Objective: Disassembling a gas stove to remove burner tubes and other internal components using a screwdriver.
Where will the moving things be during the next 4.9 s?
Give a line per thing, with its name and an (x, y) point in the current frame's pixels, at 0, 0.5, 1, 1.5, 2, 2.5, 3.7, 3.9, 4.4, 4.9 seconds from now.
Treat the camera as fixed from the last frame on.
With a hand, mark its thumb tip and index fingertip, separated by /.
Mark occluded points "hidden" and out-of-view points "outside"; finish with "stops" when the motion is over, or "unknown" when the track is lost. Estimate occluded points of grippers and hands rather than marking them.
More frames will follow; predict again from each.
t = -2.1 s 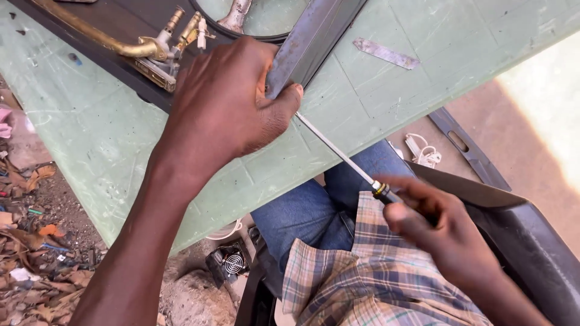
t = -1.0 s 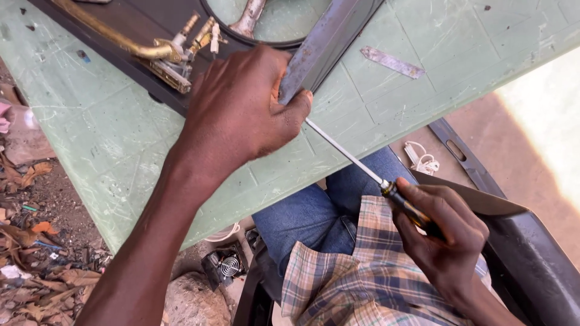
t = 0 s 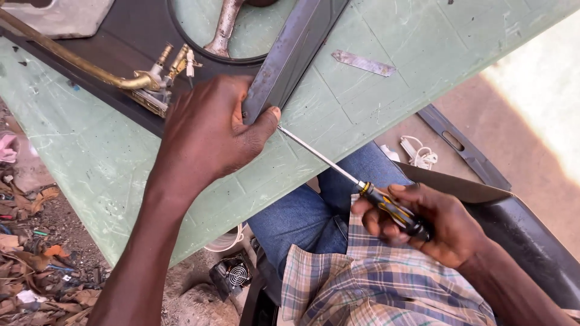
black and yellow screwdriver: (355, 181) (352, 180) (347, 186) (349, 184) (346, 180) (339, 187) (347, 184) (351, 190) (343, 189) (329, 179)
black two-burner gas stove: (163, 45) (176, 49) (176, 38) (175, 41) (178, 46) (175, 37) (177, 49) (191, 62) (183, 66) (178, 31)
left hand: (276, 113)/(237, 128) (275, 125)/(228, 137) (277, 117)/(231, 130) (273, 124)/(237, 139) (268, 125)/(238, 150) (270, 123)/(232, 142) (277, 146)/(251, 157) (288, 163)/(266, 137) (281, 160)/(266, 151) (268, 137)/(235, 151)
right hand: (390, 191)/(357, 209) (368, 202)/(362, 178) (368, 211)/(356, 211) (370, 195)/(355, 200) (370, 203)/(363, 179) (357, 216)/(359, 210) (361, 200)/(354, 191) (372, 191)/(355, 210) (344, 205)/(350, 193) (347, 187)/(318, 189)

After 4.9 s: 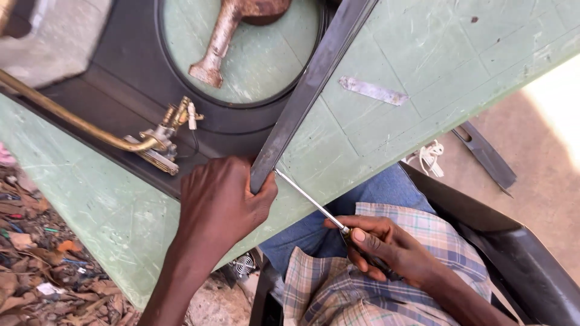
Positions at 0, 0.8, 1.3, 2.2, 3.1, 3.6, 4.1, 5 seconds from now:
black and yellow screwdriver: (335, 222) (337, 222) (335, 224) (490, 30) (437, 19) stops
black two-burner gas stove: (168, 77) (145, 51) (130, 48) (44, 5) (27, 5) (13, 14) (45, 37) (10, 18)
left hand: (271, 179)/(237, 202) (269, 178)/(240, 198) (268, 176)/(241, 194) (260, 197)/(239, 192) (270, 191)/(258, 196) (282, 199)/(271, 191) (298, 196)/(296, 184) (269, 205)/(267, 203)
right hand: (354, 233)/(323, 227) (347, 249)/(340, 225) (341, 248)/(342, 220) (496, 57)/(501, 35) outside outside outside/(285, 3) (249, 31)/(279, 46)

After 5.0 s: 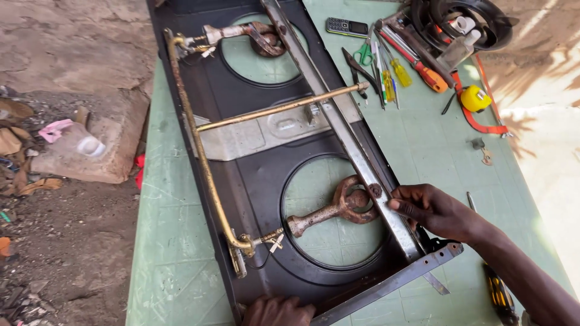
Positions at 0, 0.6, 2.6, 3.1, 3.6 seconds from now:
black two-burner gas stove: (276, 131) (285, 152) (288, 140) (292, 137) (300, 132)
left hand: (313, 325)/(305, 321) outside/(299, 309) unknown
right hand: (390, 206)/(399, 222) (470, 208)/(455, 210) outside unknown

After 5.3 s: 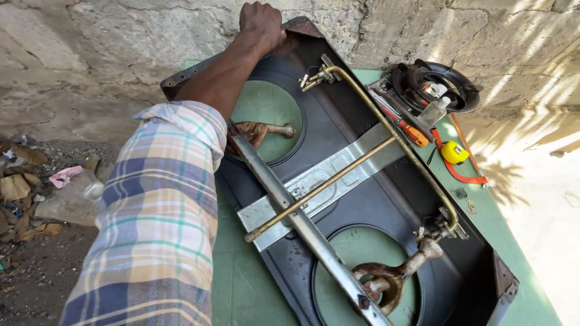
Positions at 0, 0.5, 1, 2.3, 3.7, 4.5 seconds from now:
black and yellow screwdriver: (488, 316) (488, 316) (488, 316) outside outside outside
black two-burner gas stove: (326, 186) (317, 187) (307, 193) (412, 280) (405, 301) (402, 304)
left hand: (286, 31)/(270, 28) (285, 45)/(271, 43) (295, 86)/(294, 75) outside outside outside

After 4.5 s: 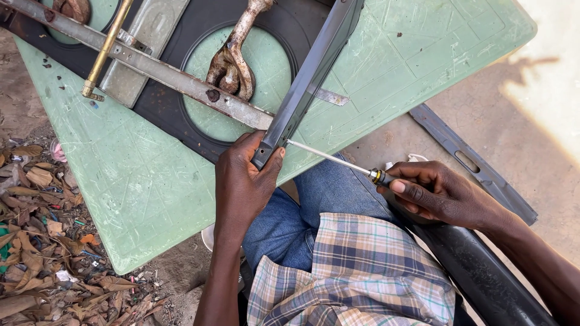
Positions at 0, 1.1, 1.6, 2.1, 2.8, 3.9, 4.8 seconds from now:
black and yellow screwdriver: (367, 172) (368, 172) (367, 173) (366, 172) (361, 184) (357, 170) (358, 171)
black two-burner gas stove: (172, 59) (178, 63) (177, 64) (180, 68) (187, 68) (186, 76) (190, 72)
left hand: (281, 150)/(269, 161) (282, 149)/(267, 161) (281, 150)/(273, 153) (281, 149)/(268, 159) (280, 149)/(280, 137) (278, 147)/(271, 130) (279, 147)/(276, 141)
right hand: (392, 184)/(401, 206) (389, 190)/(378, 190) (388, 190)/(378, 191) (387, 189)/(378, 191) (383, 196)/(373, 211) (383, 193)/(384, 186) (381, 193)/(371, 201)

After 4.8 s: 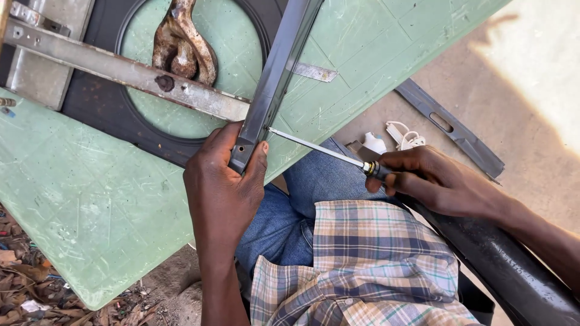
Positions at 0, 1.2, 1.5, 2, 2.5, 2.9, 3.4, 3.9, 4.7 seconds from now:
black and yellow screwdriver: (361, 165) (369, 156) (378, 160) (423, 182) (420, 153) (410, 157) (382, 157) (370, 153) (366, 153)
black two-burner gas stove: (127, 63) (53, 87) (53, 87) (53, 87) (53, 87) (53, 87) (53, 87) (146, 45) (126, 60)
small dark screw: (268, 129) (287, 125) (295, 132) (195, 127) (75, 122) outside hidden hidden hidden
left hand: (263, 147)/(258, 139) (252, 167)/(221, 149) (290, 176)/(293, 152) (228, 218)/(246, 211) outside outside (267, 113)/(253, 93) (263, 109)/(263, 116) (254, 109)/(263, 118)
right hand: (386, 184)/(372, 192) (389, 172)/(390, 160) (399, 176)/(399, 164) (430, 194)/(433, 176) (427, 179)/(431, 148) (418, 182)/(420, 157) (402, 166)/(409, 190) (393, 161)/(411, 188) (389, 162)/(401, 187)

